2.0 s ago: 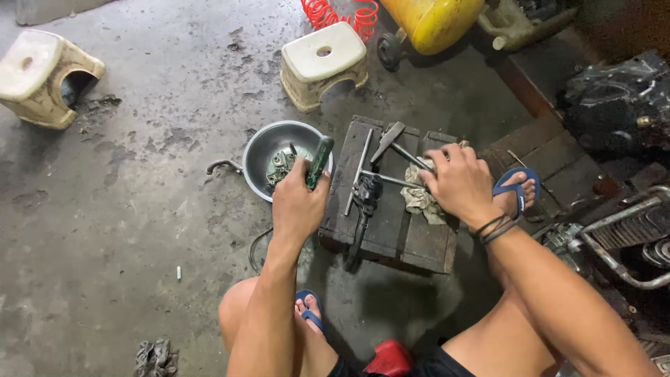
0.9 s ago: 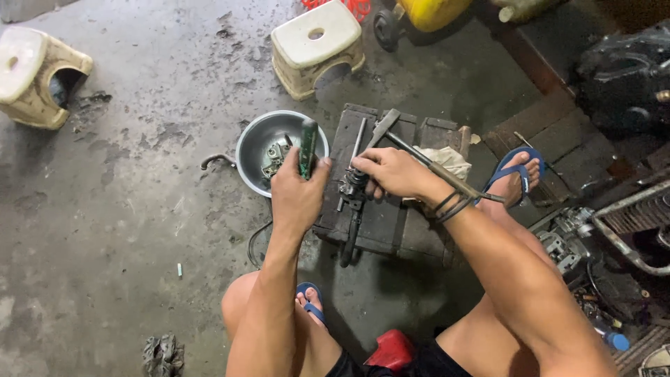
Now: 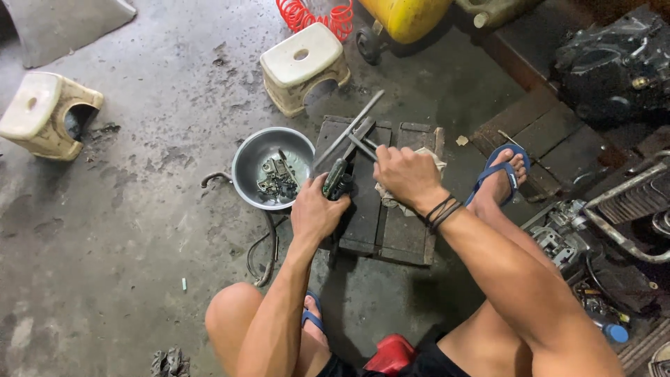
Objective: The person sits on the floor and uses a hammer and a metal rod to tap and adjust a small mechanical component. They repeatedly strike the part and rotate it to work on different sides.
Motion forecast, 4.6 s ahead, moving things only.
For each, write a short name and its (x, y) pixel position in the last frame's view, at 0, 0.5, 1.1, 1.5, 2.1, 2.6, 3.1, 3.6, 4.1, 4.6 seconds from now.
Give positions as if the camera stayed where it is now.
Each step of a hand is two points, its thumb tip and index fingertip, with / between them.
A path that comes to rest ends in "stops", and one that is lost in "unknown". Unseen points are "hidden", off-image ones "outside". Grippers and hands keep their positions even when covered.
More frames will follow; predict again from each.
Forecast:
green-handled screwdriver: (334, 179) (327, 187) (298, 218) (319, 270) (325, 252) (332, 266) (294, 204) (318, 191) (310, 195) (313, 187)
metal T-handle socket wrench: (382, 160) (402, 158) (407, 146) stops
dark metal valve assembly with rubber hose: (341, 185) (341, 187) (334, 189) (335, 188) (329, 187) (341, 187) (421, 187) (387, 202) (378, 190) (360, 213)
left hand: (347, 198)/(330, 176) (344, 199)/(324, 186) (313, 217)/(307, 228) (332, 268)/(320, 262) (341, 253)/(332, 253) (355, 265)/(344, 255) (323, 202)/(313, 185) (351, 196)/(346, 179) (336, 190)/(331, 188) (335, 181)/(334, 171)
right hand: (378, 166)/(388, 161) (393, 154)/(408, 148) (349, 181)/(351, 161) (330, 199)/(337, 174) (318, 187)/(333, 179) (347, 195)/(346, 165) (460, 177)/(406, 157) (416, 190)/(372, 172) (405, 160)/(371, 162) (378, 213)/(364, 182)

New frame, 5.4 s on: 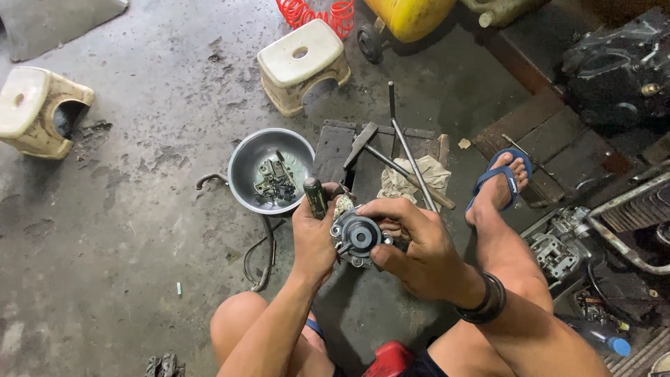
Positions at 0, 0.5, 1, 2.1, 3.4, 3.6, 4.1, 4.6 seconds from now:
green-handled screwdriver: (316, 201) (329, 202) (338, 202) (326, 199) (307, 198) (306, 195) (317, 206) (317, 208)
dark metal valve assembly with rubber hose: (358, 237) (358, 232) (353, 237) (355, 242) (365, 217) (367, 201) (359, 191) (360, 192)
left hand: (342, 195)/(340, 188) (350, 201)/(348, 198) (371, 215)/(363, 196) (358, 203)/(347, 182) (336, 191)/(325, 181) (319, 191)/(331, 184) (350, 205)/(334, 183) (350, 207)/(333, 184)
right hand: (373, 247)/(363, 209) (381, 236)/(370, 210) (367, 244)/(364, 211) (359, 257)/(354, 220) (395, 225)/(374, 192) (371, 221)/(386, 191) (371, 216)/(381, 190) (378, 212)/(379, 192)

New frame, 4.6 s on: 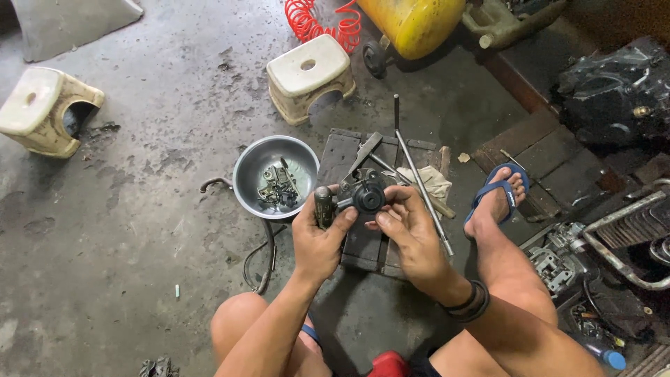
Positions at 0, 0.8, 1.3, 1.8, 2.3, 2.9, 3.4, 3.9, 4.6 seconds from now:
green-handled screwdriver: (323, 208) (329, 216) (325, 217) (319, 242) (323, 241) (310, 226) (324, 266) (345, 274) (337, 283)
dark metal valve assembly with rubber hose: (365, 195) (368, 201) (367, 201) (350, 227) (342, 229) (329, 218) (327, 210) (321, 218) (333, 220)
left hand: (355, 209)/(340, 187) (364, 216)/(343, 191) (357, 212)/(339, 195) (352, 243)/(332, 240) (347, 248)/(328, 235) (333, 233)/(311, 217) (353, 272)/(327, 259) (357, 280)/(339, 259) (337, 291)/(337, 260)
right hand: (383, 214)/(384, 196) (390, 211)/(385, 202) (398, 209)/(398, 185) (351, 209)/(350, 203) (338, 216)/(340, 207) (324, 203)/(335, 202) (314, 203)/(330, 195) (301, 222)/(339, 207) (327, 225)/(336, 204)

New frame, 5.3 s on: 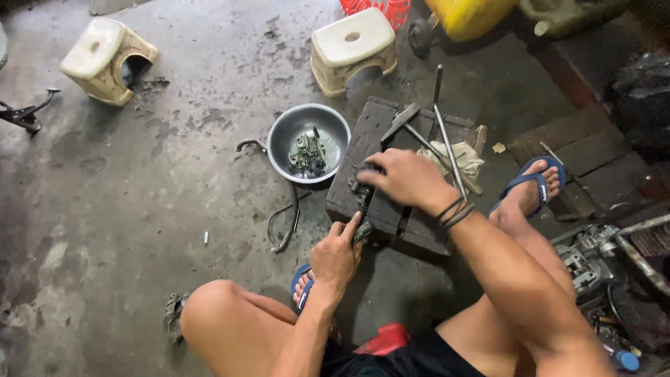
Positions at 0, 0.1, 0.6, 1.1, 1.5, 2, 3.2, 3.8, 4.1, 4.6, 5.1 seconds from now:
green-handled screwdriver: (359, 235) (362, 230) (350, 184) (345, 176) (345, 179) (354, 172) (330, 212) (324, 182) (328, 157) (324, 127) (341, 121)
dark metal valve assembly with rubber hose: (363, 182) (363, 179) (367, 174) (362, 172) (364, 172) (367, 168) (378, 170) stops
left hand: (360, 242)/(360, 216) (362, 240)/(361, 214) (365, 188)/(351, 177) (358, 180)/(341, 179) (360, 181)/(343, 185) (365, 178)/(352, 179) (344, 209)/(339, 209) (339, 184)/(333, 181) (343, 162)/(345, 160) (319, 104)/(331, 134) (318, 98)/(341, 113)
right hand: (357, 176)/(368, 165) (373, 156)/(376, 154) (388, 165)/(385, 158) (384, 162)/(391, 160) (380, 155)/(386, 154) (385, 158)/(390, 152) (380, 169)/(381, 155) (384, 175)/(386, 159) (427, 156)/(430, 142) (416, 156)/(419, 150) (421, 151)/(422, 143)

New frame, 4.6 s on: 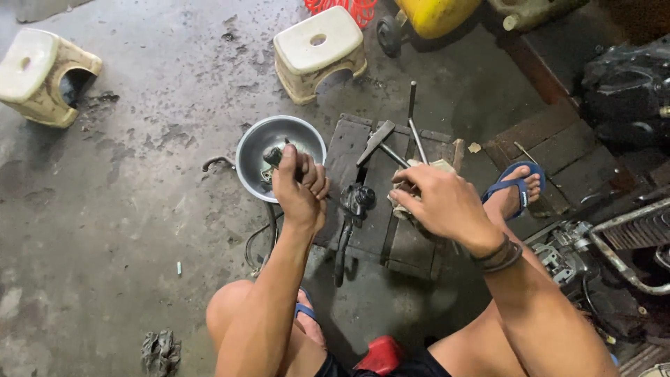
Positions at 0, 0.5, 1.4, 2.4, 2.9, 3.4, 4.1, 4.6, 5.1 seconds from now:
green-handled screwdriver: (293, 170) (312, 159) (317, 170) (309, 170) (301, 173) (303, 189) (317, 196) (323, 199) (328, 201)
metal T-handle socket wrench: (424, 156) (424, 156) (424, 156) (424, 156) (424, 156) (424, 156) (424, 156) (429, 162) (446, 157)
left hand: (285, 145)/(302, 176) (284, 135)/(312, 148) (290, 146)/(315, 156) (282, 153)/(303, 152) (318, 166)/(305, 160) (265, 169)/(301, 179) (303, 178)/(328, 186) (344, 185)/(346, 193) (351, 189)/(350, 191)
right hand: (396, 192)/(398, 181) (400, 184)/(401, 173) (413, 179)/(418, 168) (431, 193)/(437, 180) (429, 191)/(436, 180) (430, 190)/(439, 178) (431, 190)/(438, 172) (430, 175)/(433, 166) (456, 171)/(453, 153)

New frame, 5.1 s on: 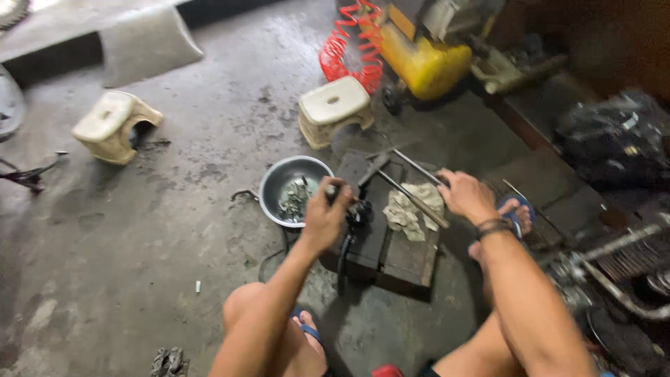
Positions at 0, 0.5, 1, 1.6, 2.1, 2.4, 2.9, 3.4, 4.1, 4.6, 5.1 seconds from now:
green-handled screwdriver: (332, 196) (304, 203) (305, 206) (295, 204) (297, 204) (299, 203) (300, 201) (297, 202) (300, 204) (305, 205) (309, 205)
metal T-handle socket wrench: (433, 178) (433, 170) (408, 170) (419, 175) stops
steel hammer: (401, 190) (401, 190) (401, 190) (401, 190) (401, 190) (401, 190) (401, 190) (401, 189) (409, 166) (477, 140) (522, 168)
left hand: (349, 185)/(350, 190) (295, 177)/(305, 186) (306, 185)/(312, 191) (301, 187)/(307, 193) (305, 187)/(310, 195) (308, 188)/(313, 196) (311, 188)/(315, 196) (309, 190)/(314, 197) (315, 193)/(316, 200) (322, 194)/(321, 201) (327, 194)/(325, 201)
right hand: (441, 188)/(439, 175) (442, 182)/(443, 173) (423, 181)/(422, 172) (438, 190)/(435, 181) (438, 193)/(435, 184) (420, 196)/(425, 192) (417, 213)/(428, 202) (418, 207)/(430, 192) (415, 198)/(427, 192) (455, 187)/(452, 195) (467, 180)/(462, 194)

